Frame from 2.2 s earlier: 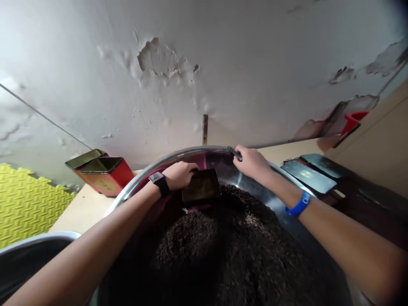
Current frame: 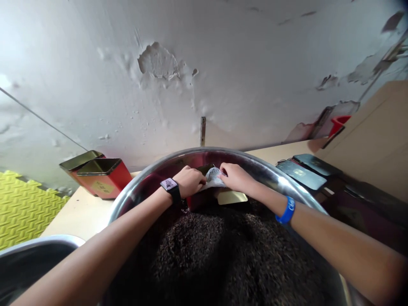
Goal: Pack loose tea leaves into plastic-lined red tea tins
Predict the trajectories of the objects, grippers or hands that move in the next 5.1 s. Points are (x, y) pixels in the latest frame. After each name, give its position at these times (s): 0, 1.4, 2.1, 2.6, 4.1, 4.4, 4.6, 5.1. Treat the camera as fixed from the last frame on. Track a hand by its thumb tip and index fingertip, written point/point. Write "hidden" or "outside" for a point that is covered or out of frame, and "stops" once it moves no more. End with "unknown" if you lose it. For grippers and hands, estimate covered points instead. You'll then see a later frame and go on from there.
red tea tin: (204, 194) (194, 193) (201, 192) (203, 195) (198, 191) (197, 190) (197, 190) (203, 185)
clear plastic liner bag: (213, 178) (194, 181) (204, 177) (207, 183) (199, 177) (198, 176) (198, 176) (204, 165)
left hand: (203, 184)/(205, 186) (194, 178)/(182, 182) (197, 171)/(199, 170) (199, 185)/(200, 185) unknown
right hand: (219, 176)/(221, 175) (209, 173)/(208, 174) (212, 175)/(212, 176) (212, 174)/(211, 176) (214, 181)/(213, 178) (216, 182)/(213, 176) (216, 172)/(213, 170) (218, 177)/(219, 174)

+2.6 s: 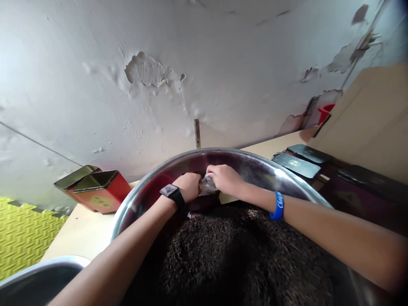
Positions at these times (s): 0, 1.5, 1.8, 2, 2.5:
red tea tin: (204, 197) (199, 194) (198, 193) (198, 193) (203, 187)
clear plastic liner bag: (207, 184) (198, 180) (198, 179) (197, 178) (202, 168)
right hand: (210, 175)/(210, 178) (214, 182)/(213, 179) (216, 183)/(212, 177) (215, 173)/(211, 171) (217, 177)/(218, 174)

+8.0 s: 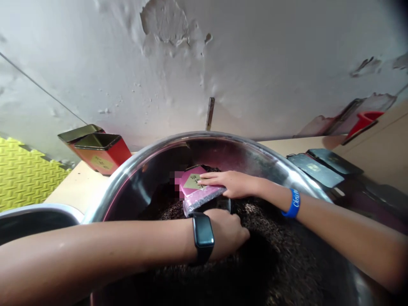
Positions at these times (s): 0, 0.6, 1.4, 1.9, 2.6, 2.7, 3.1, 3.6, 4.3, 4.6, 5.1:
red tea tin: (199, 187) (206, 186) (208, 187) (208, 186) (210, 189) (210, 189) (206, 184) (205, 183) (210, 188) (205, 183) (206, 185)
clear plastic liner bag: (205, 199) (217, 188) (216, 190) (216, 189) (217, 195) (218, 194) (216, 184) (214, 185) (217, 194) (215, 185) (214, 187)
left hand: (236, 242)/(236, 237) (239, 207)/(233, 208) (243, 234)/(245, 237) (223, 196)/(221, 201) (232, 277)/(242, 253) (232, 267)/(236, 256) (229, 201)/(228, 204) (230, 200)/(228, 202) (236, 252)/(244, 256) (231, 210)/(230, 216) (237, 213)/(233, 214)
right hand: (225, 192)/(200, 183) (234, 180)/(211, 177) (230, 178)/(211, 175) stops

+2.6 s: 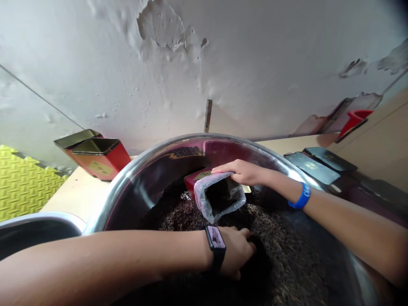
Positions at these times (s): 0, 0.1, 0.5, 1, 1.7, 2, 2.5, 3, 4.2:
clear plastic liner bag: (220, 196) (221, 196) (219, 186) (216, 187) (220, 195) (217, 187) (216, 189) (219, 196) (217, 189)
left hand: (239, 278)/(247, 253) (239, 269)/(241, 257) (232, 202)/(231, 206) (233, 201)/(230, 203) (241, 253)/(249, 256) (235, 211)/(234, 217) (240, 213)/(236, 215) (241, 279)/(251, 249) (221, 194)/(222, 191)

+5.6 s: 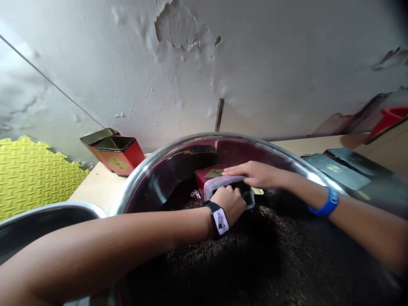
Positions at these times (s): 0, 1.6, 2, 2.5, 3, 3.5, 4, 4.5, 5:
red tea tin: (218, 184) (219, 183) (221, 184) (225, 189) (225, 188) (223, 182) (225, 189) (225, 190) (220, 182)
clear plastic liner bag: (228, 187) (228, 183) (229, 187) (230, 194) (230, 193) (231, 186) (230, 195) (231, 196) (229, 183)
left hand: (240, 199)/(237, 201) (251, 200)/(247, 201) unknown

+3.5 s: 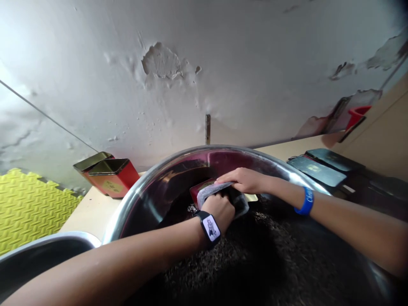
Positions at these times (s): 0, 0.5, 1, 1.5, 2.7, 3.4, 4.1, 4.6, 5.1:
red tea tin: (214, 195) (217, 201) (217, 202) (211, 195) (216, 202) (213, 197) (217, 203) (216, 200) (212, 196)
clear plastic liner bag: (222, 197) (222, 206) (223, 207) (220, 195) (222, 207) (222, 200) (223, 208) (222, 205) (221, 198)

